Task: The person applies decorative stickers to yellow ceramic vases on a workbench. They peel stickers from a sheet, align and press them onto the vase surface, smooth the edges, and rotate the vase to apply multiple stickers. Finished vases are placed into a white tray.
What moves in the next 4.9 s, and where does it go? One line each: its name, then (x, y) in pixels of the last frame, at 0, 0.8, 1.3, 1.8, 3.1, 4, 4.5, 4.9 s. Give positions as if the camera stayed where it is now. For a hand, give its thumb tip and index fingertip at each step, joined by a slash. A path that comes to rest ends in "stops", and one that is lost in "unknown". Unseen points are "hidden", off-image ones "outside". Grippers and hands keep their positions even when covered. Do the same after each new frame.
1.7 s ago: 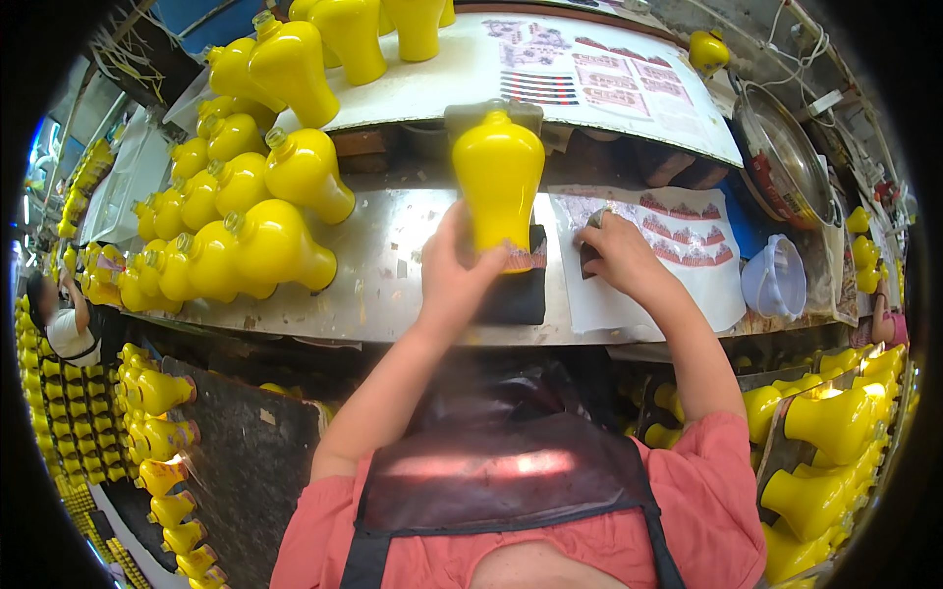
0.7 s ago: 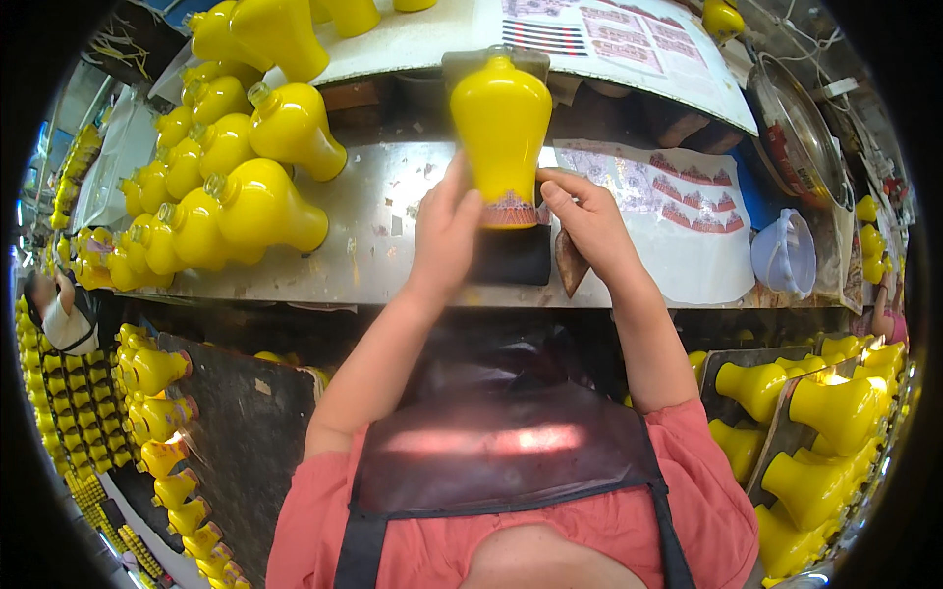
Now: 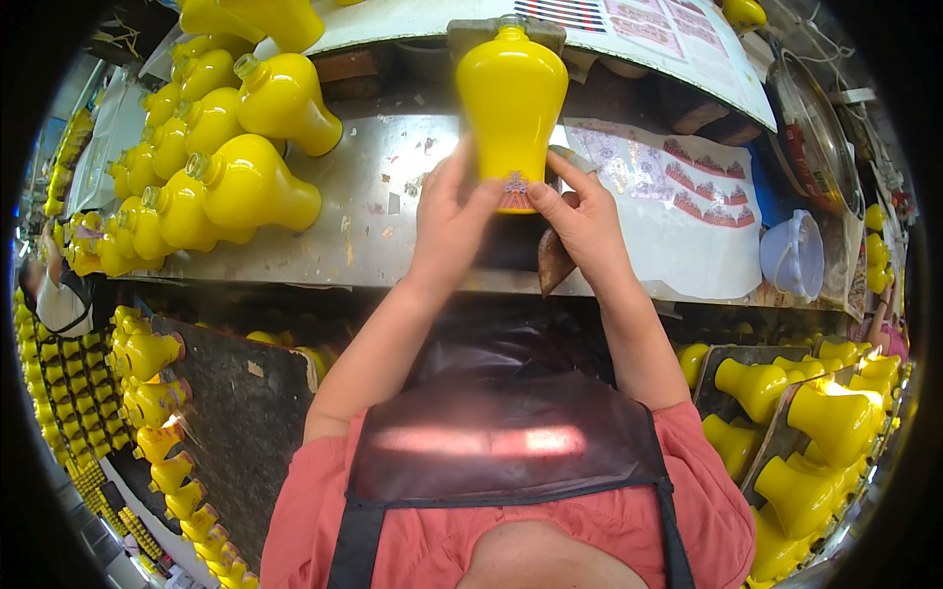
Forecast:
brown flat scraper: (553, 262) (564, 252) (550, 154) (554, 163) (523, 309) (524, 313) (534, 269) (541, 274)
left hand: (497, 180)/(474, 130) (503, 184)/(478, 127) (506, 196)/(469, 133) (505, 209)/(471, 148) (505, 239)/(488, 182) (510, 241)/(490, 179) (512, 247)/(489, 182) (513, 253)/(482, 188)
right hand: (526, 186)/(540, 152) (558, 165)/(551, 152) (563, 175)/(560, 148) (581, 184)/(574, 146) (536, 243)/(544, 185) (523, 243)/(544, 178) (515, 209)/(557, 126) (519, 206)/(569, 129)

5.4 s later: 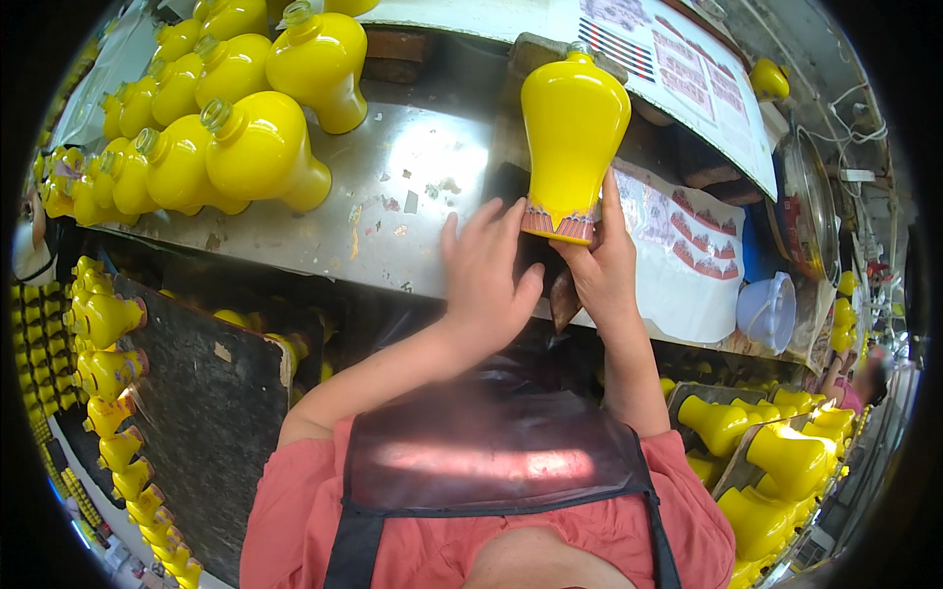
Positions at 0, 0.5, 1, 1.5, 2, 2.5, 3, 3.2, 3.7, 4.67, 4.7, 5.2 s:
brown flat scraper: (563, 299) (571, 300) (570, 300) (583, 309) (588, 303) (594, 307) (578, 299) (573, 297) (576, 303) (586, 294) (586, 294) (557, 294)
pink patterned sticker strip: (560, 224) (564, 224) (562, 225) (552, 224) (541, 220) (558, 227) (553, 225) (551, 224) (542, 221) (541, 220) (542, 221) (532, 216)
left hand: (533, 270)/(518, 204) (531, 270)/(517, 206) (534, 271)/(520, 207) (542, 229)/(565, 168) (537, 225)/(539, 147) (541, 213)/(511, 150) (546, 218)/(514, 150) (546, 222)/(506, 144) (535, 238)/(521, 154) (539, 228)/(529, 148) (538, 230)/(532, 149) (527, 222)/(509, 152)
right hand: (547, 225)/(601, 165) (558, 227)/(599, 166) (555, 227)/(599, 165) (563, 239)/(599, 175) (575, 221)/(585, 188) (588, 227)/(580, 236) (577, 222)/(573, 228) (572, 221)/(569, 229) (576, 223)/(569, 233) (577, 211)/(569, 198) (581, 209)/(571, 195) (548, 210)/(589, 181)

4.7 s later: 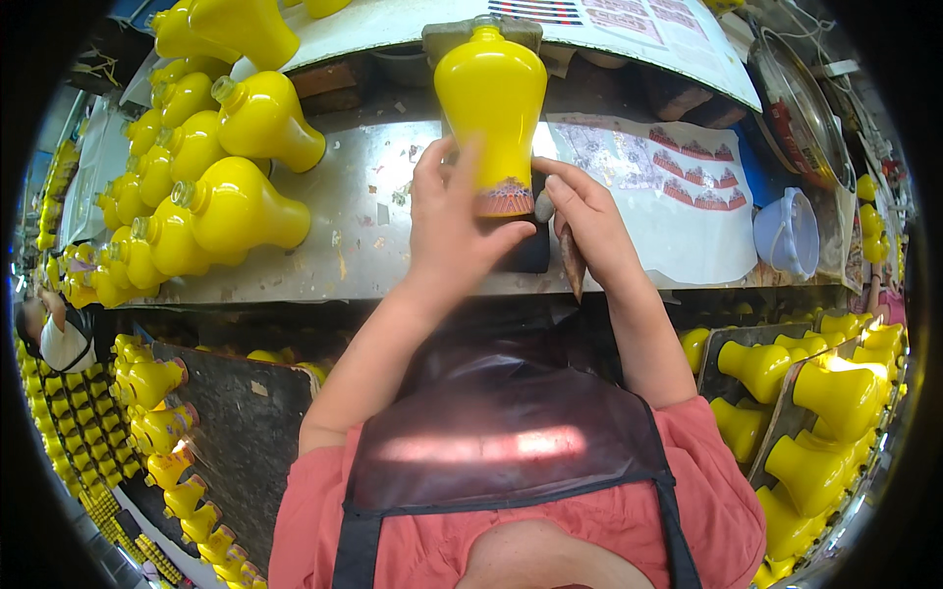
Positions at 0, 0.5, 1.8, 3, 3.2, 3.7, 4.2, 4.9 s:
brown flat scraper: (572, 261) (537, 267) (555, 272) (555, 269) (551, 268) (543, 267) (554, 270) (558, 266)
left hand: (506, 208)/(470, 133) (490, 204)/(455, 142) (477, 187)/(448, 125) (480, 177)/(449, 121) (481, 179)/(450, 120) (478, 176)/(448, 122) (483, 183)/(452, 128) (489, 198)/(454, 127)
right hand: (539, 176)/(533, 165) (502, 187)/(543, 146) (514, 188)/(526, 148) (516, 187)/(525, 145) (514, 186)/(526, 144) (519, 180)/(526, 146) (519, 187)/(525, 147) (523, 180)/(524, 141)

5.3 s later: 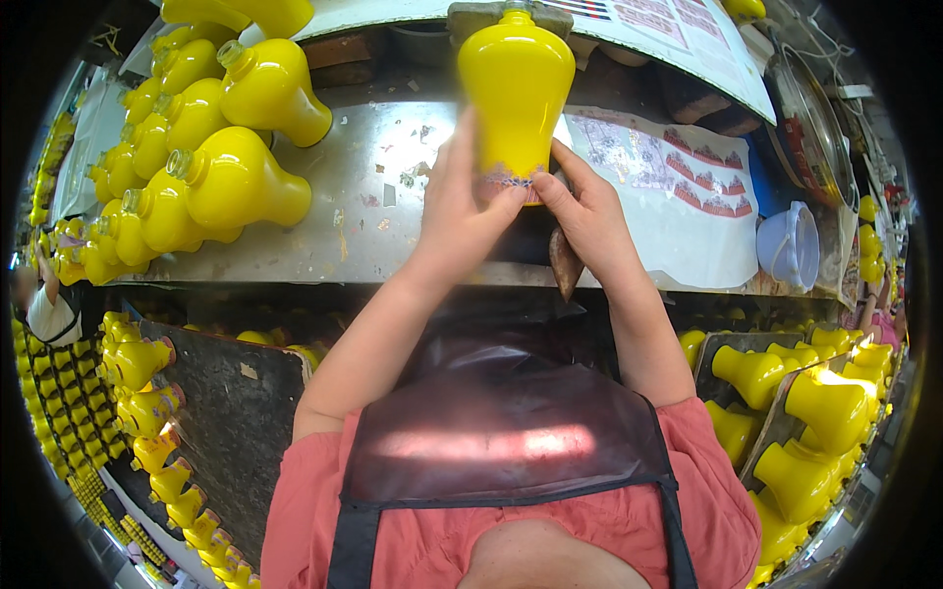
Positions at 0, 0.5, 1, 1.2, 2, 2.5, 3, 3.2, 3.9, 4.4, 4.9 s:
brown flat scraper: (564, 262) (565, 263) (562, 262) (588, 205) (507, 147) (501, 154) (568, 161) (550, 179) (559, 139) (566, 163) (558, 192)
left hand: (519, 191)/(473, 111) (522, 188)/(476, 105) (528, 197)/(475, 110) (536, 201)/(472, 109) (529, 206)/(480, 123) (531, 208)/(481, 122) (528, 201)/(505, 119) (523, 196)/(492, 114) (522, 199)/(469, 114) (509, 156)/(460, 96) (526, 204)/(500, 114)
right hand: (536, 174)/(541, 133) (536, 176)/(541, 138) (541, 171)/(544, 137) (604, 147)/(571, 145) (535, 176)/(513, 145) (534, 173)/(514, 140) (584, 175)/(586, 141) (574, 186)/(579, 151) (572, 153)/(577, 118) (567, 176)/(576, 139) (567, 191)/(576, 154)

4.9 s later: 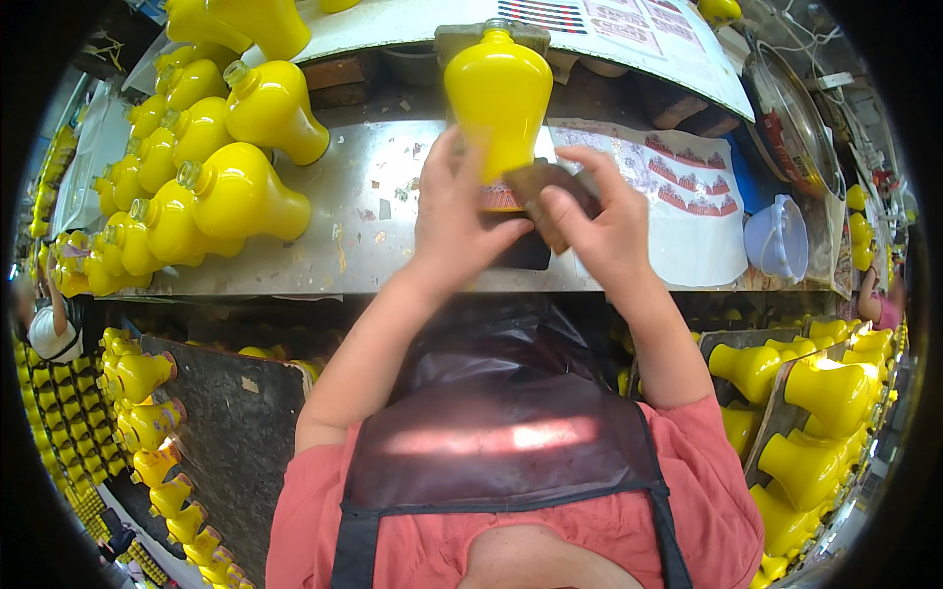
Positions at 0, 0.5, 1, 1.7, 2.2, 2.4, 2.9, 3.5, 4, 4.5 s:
brown flat scraper: (544, 199) (521, 226) (533, 229) (532, 205) (480, 190) (525, 156) (546, 162) (524, 173) (533, 222) (538, 217)
pink patterned sticker strip: (498, 197) (487, 201) (491, 197) (488, 192) (500, 193) (505, 194) (501, 190) (498, 197) (486, 194) (469, 180)
left hand: (514, 213)/(486, 128) (501, 202)/(474, 118) (496, 204)/(477, 121) (504, 202)/(456, 117) (501, 204)/(470, 122) (512, 211)/(477, 127) (503, 205)/(456, 123) (509, 205)/(486, 116) (493, 199)/(457, 116) (487, 185)/(442, 111)
right hand: (551, 197)/(559, 162) (533, 215)/(541, 189) (547, 212)/(552, 193) (542, 195)/(542, 167) (505, 199)/(504, 183) (537, 171)/(528, 141) (554, 177)/(552, 143) (536, 186)/(537, 150) (542, 204)/(548, 188) (543, 186)/(545, 166)

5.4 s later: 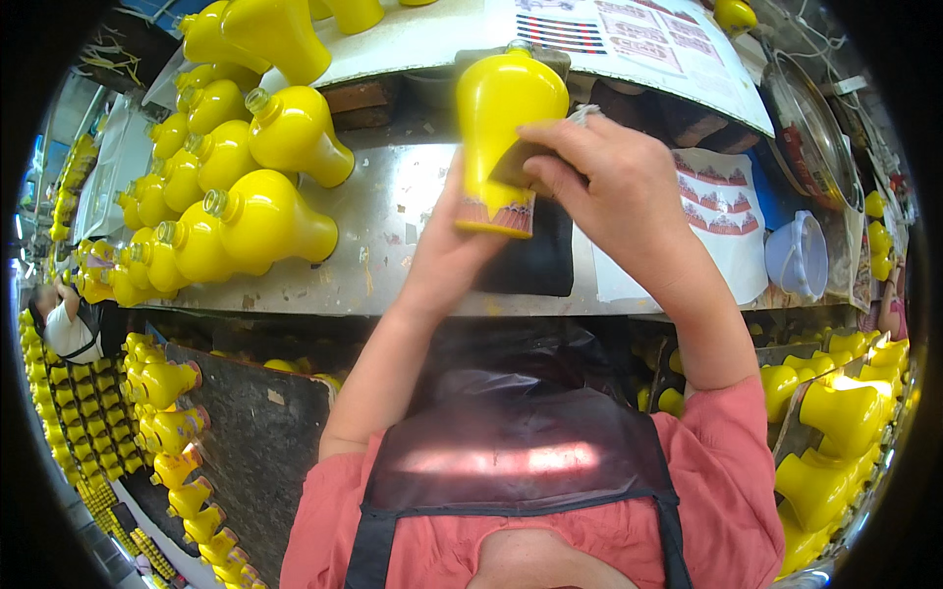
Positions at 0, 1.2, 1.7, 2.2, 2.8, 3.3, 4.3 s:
yellow ceramic vase: (507, 130) (509, 136) (521, 144) (521, 143) (514, 138) (516, 147) (522, 153)
brown flat scraper: (516, 163) (544, 267) (534, 263) (513, 272) (520, 225) (641, 163) (687, 162)
pink patterned sticker strip: (494, 216) (496, 214) (527, 229) (523, 223) (522, 230) (521, 236) (528, 242)
left hand: (519, 221)/(484, 142) (522, 224)/(491, 156) (523, 238)/(493, 169) (483, 235)/(494, 179) (473, 175)/(478, 152) (511, 171)/(458, 113) (516, 179)/(475, 127)
right hand: (543, 177)/(538, 155) (552, 250)/(568, 243) (557, 268)/(556, 263) (543, 273)/(519, 253) (548, 241)/(536, 206) (659, 147)/(649, 137) (679, 113)/(670, 79)

